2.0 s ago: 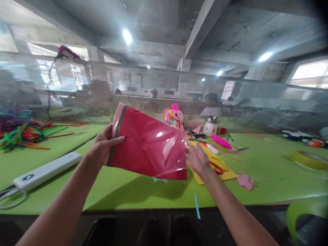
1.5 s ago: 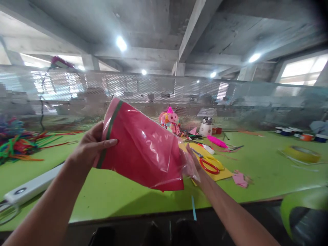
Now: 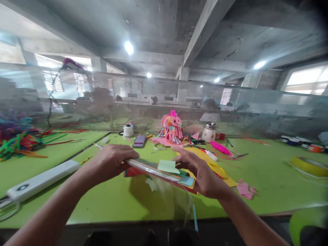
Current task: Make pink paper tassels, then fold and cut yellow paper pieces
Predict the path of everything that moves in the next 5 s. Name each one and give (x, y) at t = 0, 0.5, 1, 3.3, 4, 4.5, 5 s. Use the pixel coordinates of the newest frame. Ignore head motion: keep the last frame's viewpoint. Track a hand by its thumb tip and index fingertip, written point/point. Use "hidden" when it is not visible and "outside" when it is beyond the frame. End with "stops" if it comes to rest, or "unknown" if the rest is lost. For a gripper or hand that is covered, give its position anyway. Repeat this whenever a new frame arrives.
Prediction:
pack of colored paper in clear plastic sleeve: (158, 174) (154, 181) (111, 112) (168, 141) (166, 136) (164, 137) (157, 139)
small pale green paper piece: (168, 167) (177, 155) (162, 177) stops
left hand: (134, 163)/(140, 161) (127, 164)/(134, 158) (107, 125)/(100, 121) (154, 134)/(151, 132) (153, 133)/(148, 127) (154, 135)/(151, 131) (146, 139)/(145, 135)
right hand: (179, 184)/(172, 155) (200, 166)/(183, 149) (166, 173)/(162, 163) (185, 140)/(181, 141) (181, 138)/(181, 135) (178, 142)/(177, 138) (175, 138)/(175, 136)

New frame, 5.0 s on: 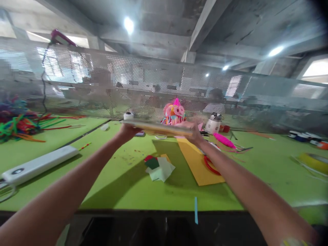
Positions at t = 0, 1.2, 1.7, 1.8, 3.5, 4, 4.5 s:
pack of colored paper in clear plastic sleeve: (158, 128) (162, 165) (161, 169) (161, 170) hidden (118, 149) (156, 163)
right hand: (177, 128)/(177, 126) (185, 158)/(177, 156) (172, 159)/(169, 156) (172, 160)/(169, 157) (178, 151)/(173, 155) (176, 152)/(175, 159) (177, 157)/(174, 157)

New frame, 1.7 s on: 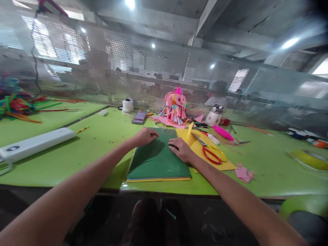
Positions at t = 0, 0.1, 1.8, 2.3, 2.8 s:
pack of colored paper in clear plastic sleeve: (158, 156) (158, 156) hidden (115, 133) (153, 150)
right hand: (170, 146)/(167, 144) (169, 147)/(167, 145) (176, 139)/(171, 143) (174, 140)/(172, 147) (175, 146)/(171, 145)

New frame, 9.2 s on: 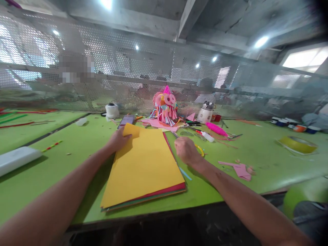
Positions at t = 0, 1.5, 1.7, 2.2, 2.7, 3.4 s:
yellow paper sheet with cut corner: (142, 163) (141, 155) (140, 157) (139, 160) (144, 159) (139, 157)
full yellow paper sheet: (143, 189) hidden (143, 189) (145, 192) (152, 195) (152, 195)
red and yellow scissors: (195, 148) (187, 149) stops
right hand: (177, 146)/(174, 152) (157, 168)/(157, 174) (161, 161)/(163, 167) (162, 154)/(164, 159) (166, 147)/(166, 151) (164, 149)/(162, 149)

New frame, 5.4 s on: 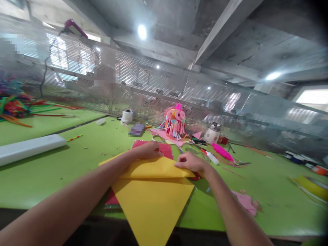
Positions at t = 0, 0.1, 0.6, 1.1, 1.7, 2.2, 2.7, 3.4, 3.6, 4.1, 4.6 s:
yellow paper sheet with cut corner: (153, 169) (152, 169) (155, 166) (155, 161) (148, 171) (149, 175) (148, 186) (163, 165) (150, 135) (172, 150) (163, 143)
left hand: (161, 154)/(157, 155) (158, 155)/(157, 155) (158, 151)/(157, 152) (156, 151)/(156, 152) (157, 148)/(155, 148) (159, 151)/(157, 153) (163, 158)/(161, 161) (177, 143)/(179, 138) (183, 156)/(190, 155) (176, 146)/(169, 151) (160, 135)/(155, 137)
right hand: (175, 165)/(179, 167) (177, 163)/(179, 167) (180, 163)/(180, 164) (176, 158)/(176, 160) (176, 166)/(171, 161) (177, 167)/(169, 153) (179, 158)/(173, 157) (174, 154)/(178, 160) unknown

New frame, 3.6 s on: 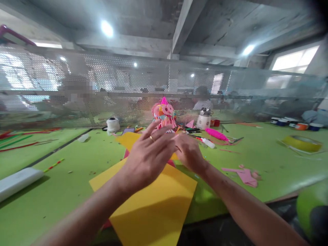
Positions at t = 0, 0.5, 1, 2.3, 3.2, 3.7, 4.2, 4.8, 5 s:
yellow paper sheet with cut corner: (131, 142) (164, 149) (154, 144) (156, 146) (157, 146) stops
left hand: (173, 154)/(180, 150) (165, 144)/(160, 151) (147, 137)/(143, 140) (146, 133)/(141, 139) (139, 138)/(135, 146) (138, 139)/(133, 147) stops

